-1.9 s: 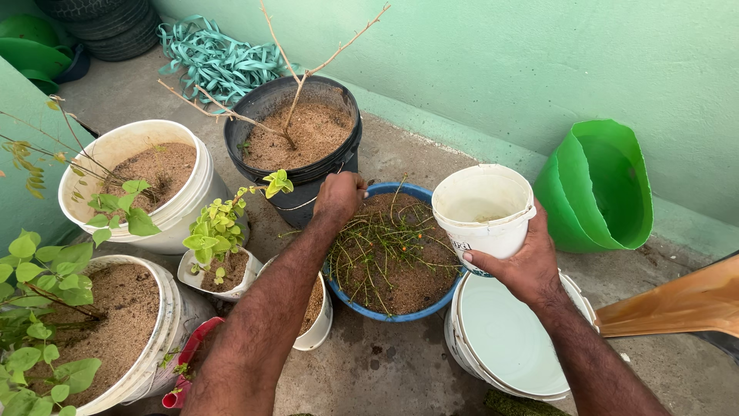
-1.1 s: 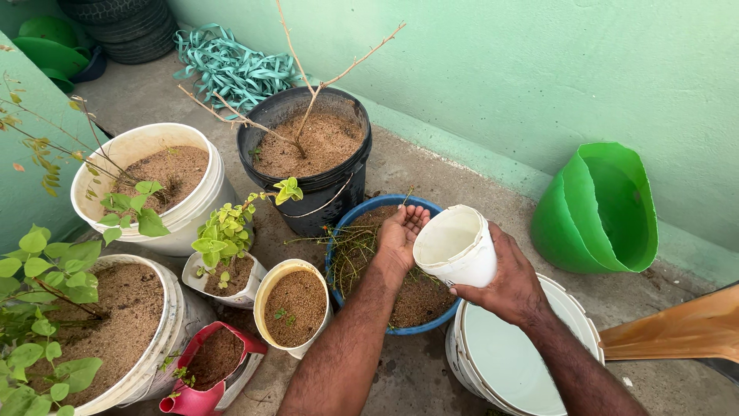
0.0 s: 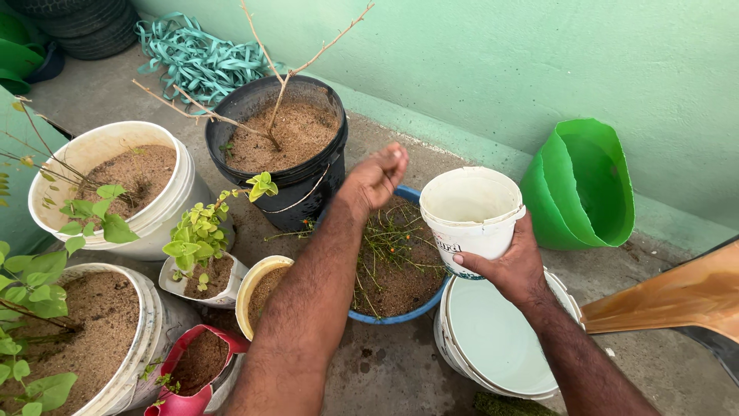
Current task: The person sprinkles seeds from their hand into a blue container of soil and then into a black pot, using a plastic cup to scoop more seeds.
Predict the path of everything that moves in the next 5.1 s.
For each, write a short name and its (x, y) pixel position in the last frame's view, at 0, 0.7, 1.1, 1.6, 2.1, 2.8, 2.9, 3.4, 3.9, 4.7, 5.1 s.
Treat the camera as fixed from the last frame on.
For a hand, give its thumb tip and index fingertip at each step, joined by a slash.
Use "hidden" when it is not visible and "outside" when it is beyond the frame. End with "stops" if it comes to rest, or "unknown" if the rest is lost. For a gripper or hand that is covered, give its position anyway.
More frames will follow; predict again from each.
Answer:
small white plastic curd tub: (471, 217) (476, 213) (469, 215) (459, 222) (439, 234) (430, 239) (429, 239) (471, 211) (488, 213) (483, 215) (479, 216)
left hand: (396, 156)/(398, 147) (353, 200)/(349, 200) (396, 188)/(399, 185) (376, 184)/(392, 188) (369, 191)/(388, 195) (371, 206)/(384, 208) (371, 205)/(383, 208) (367, 175)/(376, 172) (428, 192)/(438, 186) (383, 196)/(392, 189) (400, 183)/(404, 176)
right hand: (457, 261)/(496, 200) (459, 255)/(500, 196) (454, 258)/(496, 196) (447, 264)/(491, 196) (438, 280)/(467, 205) (432, 285)/(456, 205) (432, 285)/(455, 205) (454, 250)/(493, 193) (470, 248)/(511, 193) (467, 254)/(515, 195) (464, 256)/(511, 195)

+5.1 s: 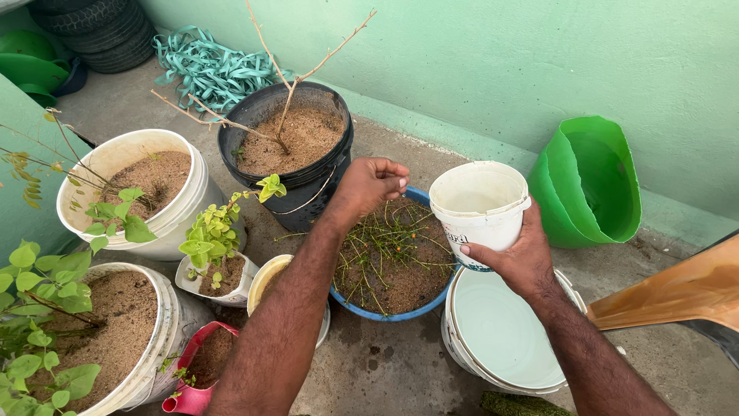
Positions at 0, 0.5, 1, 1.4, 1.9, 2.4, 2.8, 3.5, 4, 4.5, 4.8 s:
small white plastic curd tub: (479, 211) (455, 217) (398, 238) (376, 251) (358, 261) (359, 275) (360, 268) (360, 263) (359, 263) (353, 261) (328, 229)
left hand: (403, 181)/(407, 175) (425, 275)/(409, 207) (411, 290)/(339, 223) (388, 299)/(348, 240) (367, 305)/(333, 259) (367, 316)/(343, 262) (369, 306)/(350, 248) (370, 300)/(354, 241) (371, 299)/(354, 242) (362, 295)/(342, 248) (342, 265)/(309, 241)
right hand: (464, 250)/(510, 191) (443, 258)/(482, 196) (395, 286)/(427, 209) (377, 304)/(403, 226) (429, 202)/(396, 210) (398, 219)/(393, 226) (398, 223)/(395, 229) (392, 226)/(388, 231) (391, 227)/(386, 231) (393, 223)/(389, 226) (402, 159)/(393, 161)

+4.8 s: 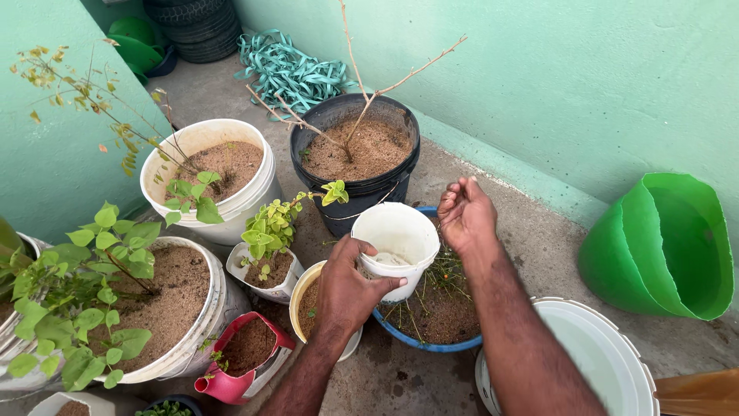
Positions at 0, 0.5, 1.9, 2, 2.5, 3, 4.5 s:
small white plastic curd tub: (394, 246) (375, 244) (372, 246) (373, 245) (373, 246) (376, 253) (412, 271)
left hand: (403, 286)/(373, 255) (387, 284)/(353, 254) (385, 284)/(352, 247) (386, 285)/(353, 248) (385, 287)/(353, 247) (387, 293)/(357, 253) (411, 307)/(411, 264)
right hand: (472, 185)/(462, 186) (433, 140)/(423, 151) (483, 181)/(477, 180) (481, 182)/(476, 181) (467, 170)/(466, 171) (433, 249)/(441, 217) (446, 249)/(437, 249)

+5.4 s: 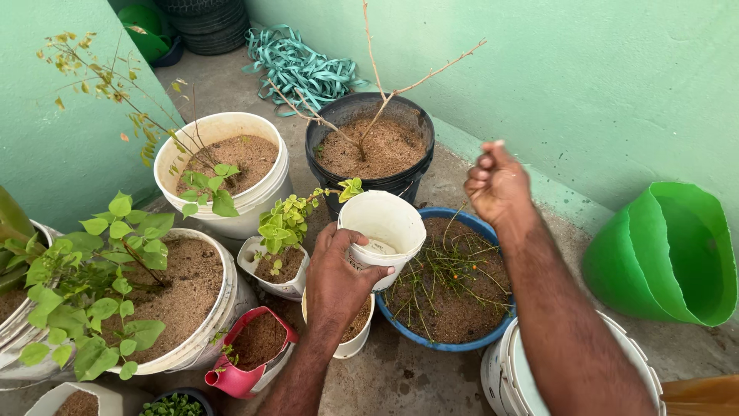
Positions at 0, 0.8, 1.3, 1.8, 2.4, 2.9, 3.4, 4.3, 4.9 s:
small white plastic curd tub: (380, 236) (383, 248) (393, 256) (399, 261) (412, 261) (409, 262) (409, 263) (427, 281) (436, 282)
left hand: (391, 274)/(363, 243) (392, 290)/(366, 253) (403, 296)/(376, 255) (408, 301)/(384, 261) (417, 302)/(395, 263) (415, 303)/(394, 263) (415, 303)/(395, 264) (424, 320)/(415, 281) (436, 322)/(437, 266)
right hand: (522, 136)/(508, 147) (483, 174)/(478, 165) (500, 234)/(490, 227) (499, 273)/(486, 263) (496, 272)/(481, 265) (500, 272)/(486, 267) (505, 265)/(497, 248) (480, 250)/(465, 252) (470, 265)/(462, 264)

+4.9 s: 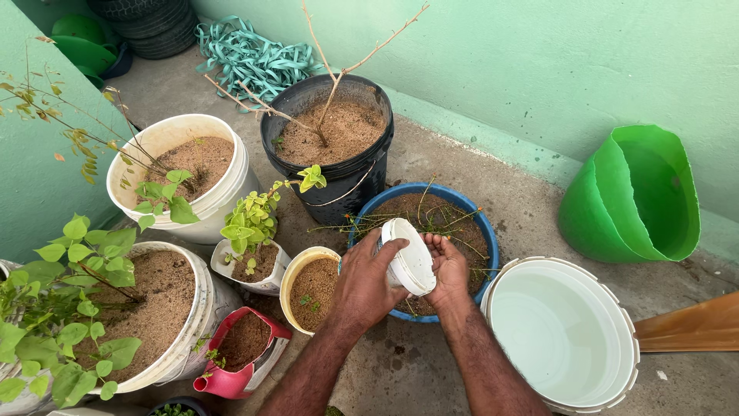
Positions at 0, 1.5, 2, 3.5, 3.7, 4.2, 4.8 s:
small white plastic curd tub: (404, 259) (335, 229) (337, 233) (365, 235) (366, 239) (382, 238) (411, 250)
left hand: (409, 297)/(403, 242) (349, 268)/(320, 243) (352, 274)/(324, 245) (375, 277)/(353, 246) (375, 280)/(353, 249) (391, 278)/(365, 250) (417, 293)/(391, 264)
right hand: (443, 237)/(435, 237) (415, 129)/(407, 130) (450, 223)/(448, 226) (444, 199)/(437, 189) (460, 192)/(443, 174) (440, 296)/(445, 257) (432, 302)/(447, 260)

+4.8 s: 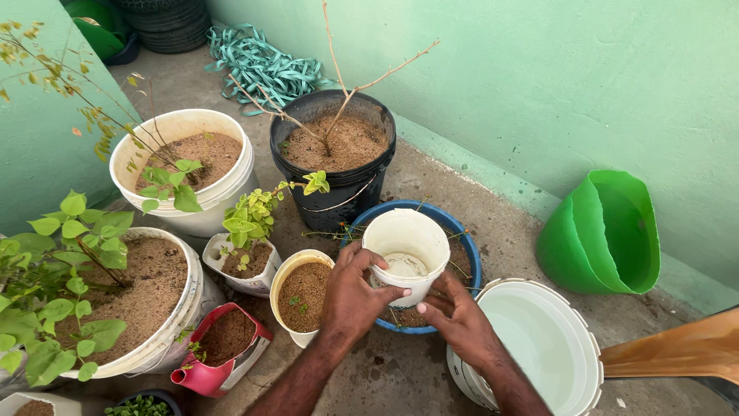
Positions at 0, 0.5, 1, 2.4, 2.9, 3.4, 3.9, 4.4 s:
small white plastic curd tub: (404, 254) (435, 248) (452, 244) (406, 249) (402, 241) (400, 239) (399, 239) (361, 207)
left hand: (406, 295)/(385, 266) (428, 286)/(409, 258) (445, 282)/(434, 243) (353, 236)/(397, 243) (358, 226)/(382, 232) (359, 223)/(366, 225) (358, 223)/(364, 223) (307, 212)/(350, 204)
right hand: (419, 305)/(434, 268) (436, 298)/(451, 270) (449, 304)/(466, 271) (416, 287)/(455, 230) (463, 225)/(456, 226) (454, 226)/(448, 226) (451, 227)/(446, 227) (451, 192)/(442, 196)

